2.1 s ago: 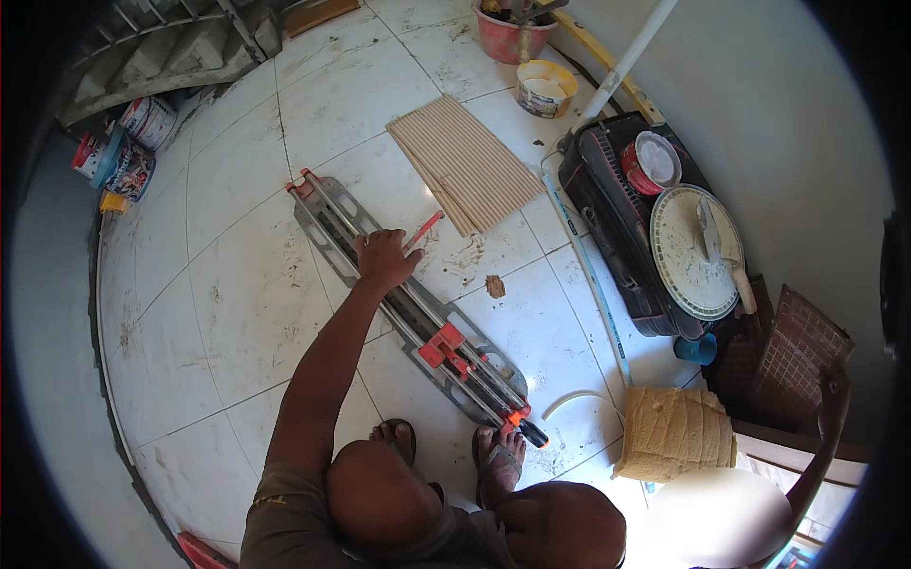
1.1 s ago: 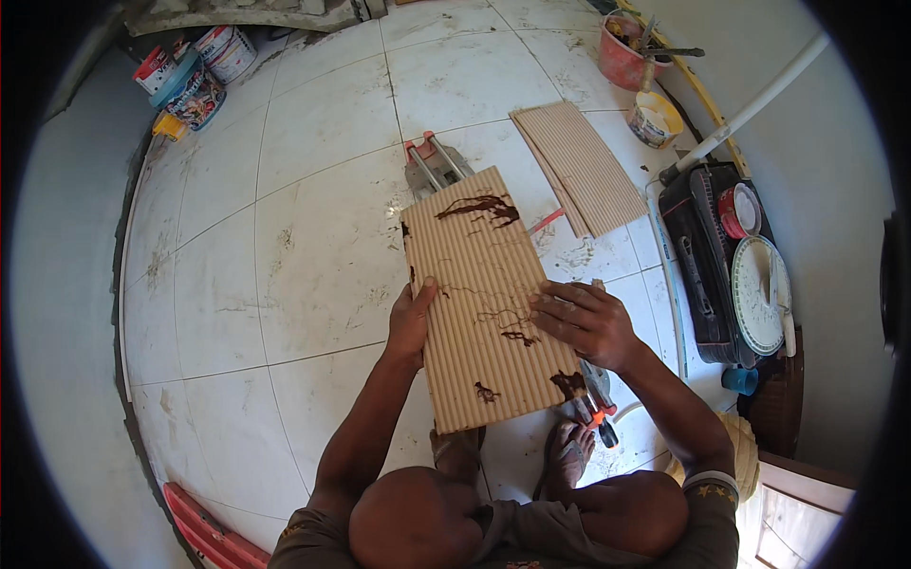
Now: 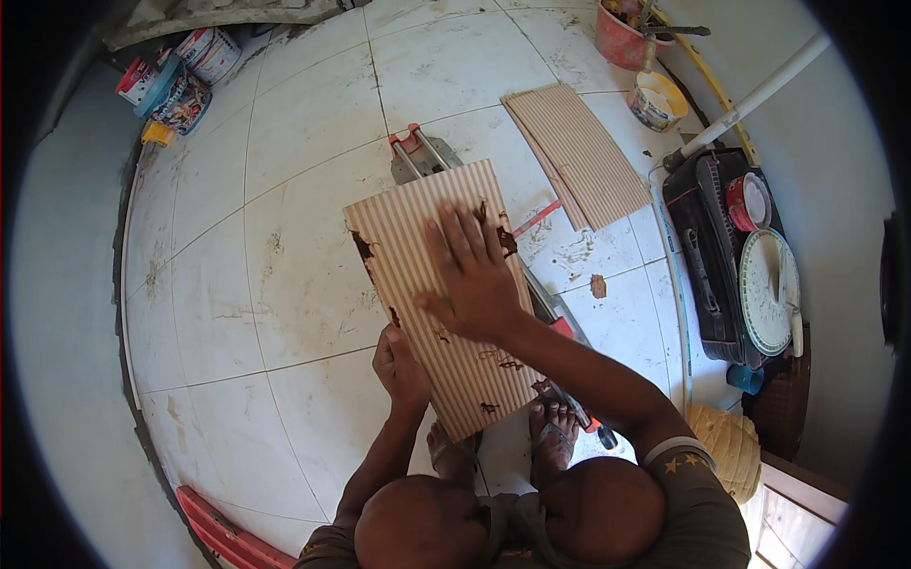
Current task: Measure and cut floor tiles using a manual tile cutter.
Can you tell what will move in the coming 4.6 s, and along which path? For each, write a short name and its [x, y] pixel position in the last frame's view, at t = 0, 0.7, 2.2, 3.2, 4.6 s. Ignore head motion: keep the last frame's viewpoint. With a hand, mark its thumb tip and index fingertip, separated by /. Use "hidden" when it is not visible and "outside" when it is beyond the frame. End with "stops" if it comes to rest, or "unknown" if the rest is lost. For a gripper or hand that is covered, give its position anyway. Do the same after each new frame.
beige ribbed tile: [444, 296] [407, 265] [377, 266] [408, 269] [428, 296]
left hand: [386, 331]/[408, 336] [343, 324]/[371, 318] [300, 305]/[325, 286] [333, 297]/[359, 282] [351, 368]/[367, 361]
right hand: [419, 299]/[436, 228] [413, 276]/[443, 187] [494, 420]/[497, 365] [474, 454]/[456, 408] [507, 311]/[497, 311]

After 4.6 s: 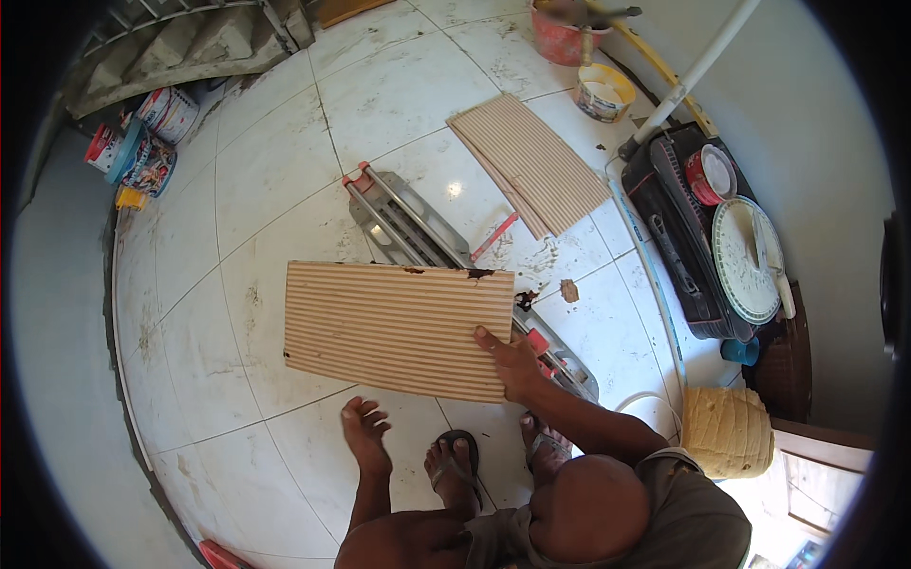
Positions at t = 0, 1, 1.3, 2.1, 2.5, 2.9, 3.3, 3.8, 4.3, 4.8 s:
beige ribbed tile: [400, 329] [423, 305] [445, 286] [448, 284] [450, 286] [451, 285] [447, 284] [445, 282] [447, 283] [440, 270]
left hand: [338, 407]/[354, 398] [387, 324]/[401, 338] [413, 303]/[425, 315] [441, 314]/[413, 311] [446, 319]/[401, 306] [448, 319]/[404, 306] [447, 318]/[404, 307] [448, 319]/[404, 307] [450, 319]/[405, 309] [444, 309]/[399, 294]
right hand: [478, 332]/[470, 332] [546, 303]/[546, 292] [522, 291]/[526, 288] [531, 279]/[530, 265] [473, 261]/[468, 227] [546, 339]/[537, 306] [509, 291]/[502, 259] [501, 275]/[494, 260] [512, 285]/[517, 279] [497, 266]/[510, 266]

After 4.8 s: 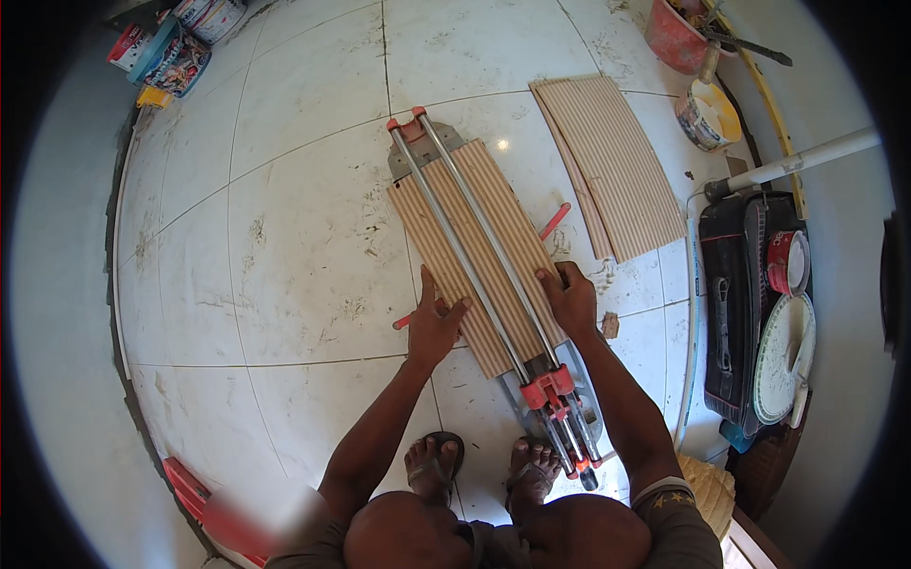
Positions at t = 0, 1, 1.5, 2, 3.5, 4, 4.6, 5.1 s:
left hand: [468, 303]/[420, 270] [463, 298]/[454, 289] [461, 298]/[452, 290] [458, 298]/[450, 290] [462, 299]/[443, 290] stops
right hand: [541, 271]/[553, 272] [547, 296]/[557, 282] [545, 296]/[556, 282] [543, 296]/[555, 282] [540, 294]/[551, 285] stops

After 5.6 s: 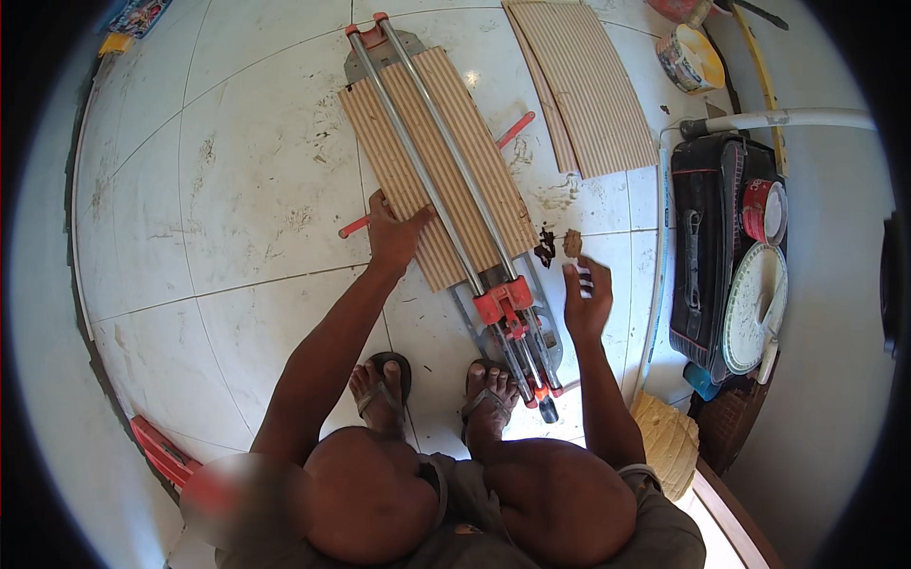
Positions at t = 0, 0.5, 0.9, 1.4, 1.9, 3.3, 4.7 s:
tile cutter's sliding handle with red carriage: [524, 351] [524, 351] [528, 349] [512, 326] [508, 322] stops
left hand: [432, 210]/[397, 192] [431, 210]/[396, 193] [434, 210]/[399, 192] [438, 208]/[402, 192] [441, 213]/[405, 189] [440, 214]/[407, 189] [371, 151]/[351, 159]
right hand: [569, 271]/[580, 260] [549, 420]/[560, 408] [548, 411]/[552, 397] [545, 384]/[548, 365] [546, 384]/[550, 363] [546, 384]/[549, 364] [534, 388]/[538, 369]

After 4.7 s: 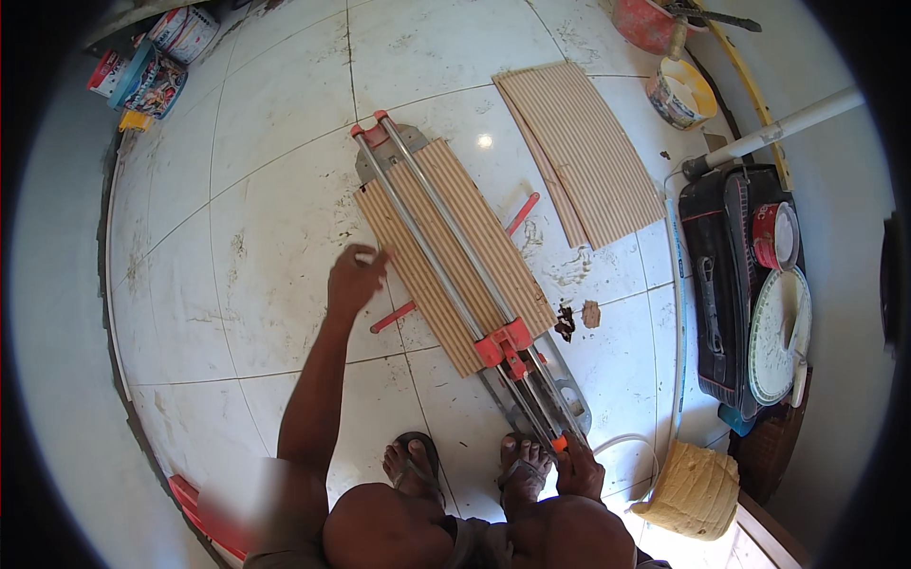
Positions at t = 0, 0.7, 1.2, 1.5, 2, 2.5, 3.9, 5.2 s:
left hand: [391, 250]/[373, 255] [371, 195]/[370, 206] [371, 196]/[370, 206] [371, 196]/[371, 204] [372, 194]/[372, 204] [416, 293]/[397, 293] [484, 357]/[478, 351] [479, 358]/[474, 352]

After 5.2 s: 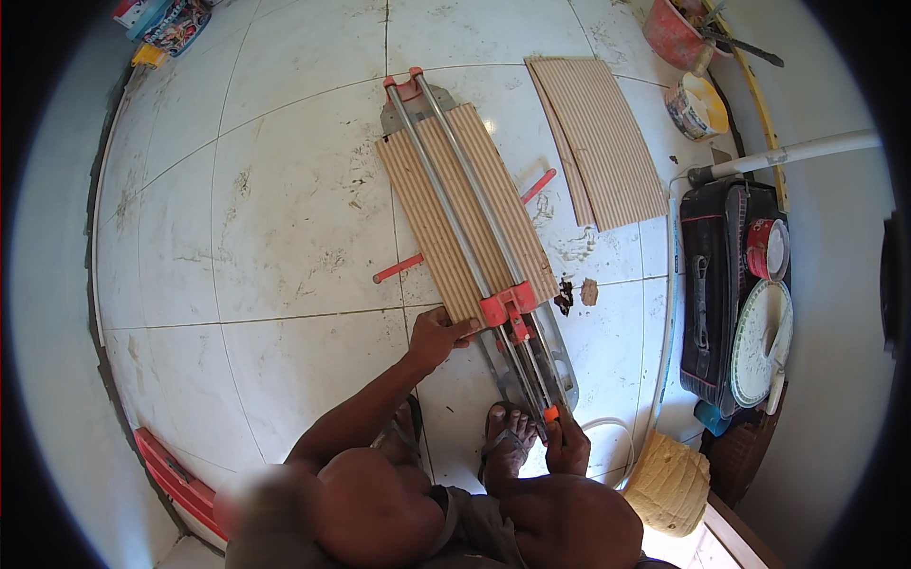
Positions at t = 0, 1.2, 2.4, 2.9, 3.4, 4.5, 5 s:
tile cutter's sliding handle with red carriage: [531, 363] [531, 348] [431, 125] [439, 131] [438, 135] [551, 396] [543, 396]
left hand: [476, 321]/[470, 317] [478, 323]/[471, 322] [482, 319]/[475, 316] [482, 319]/[476, 314] [481, 317]/[476, 314] [449, 292]/[452, 299] [447, 280]/[447, 288]
right hand: [554, 425]/[558, 406] [555, 411]/[557, 394] [441, 160]/[466, 174] [448, 192]/[458, 197] [449, 194]/[459, 195] [559, 474]/[580, 466] [525, 254]/[543, 253]

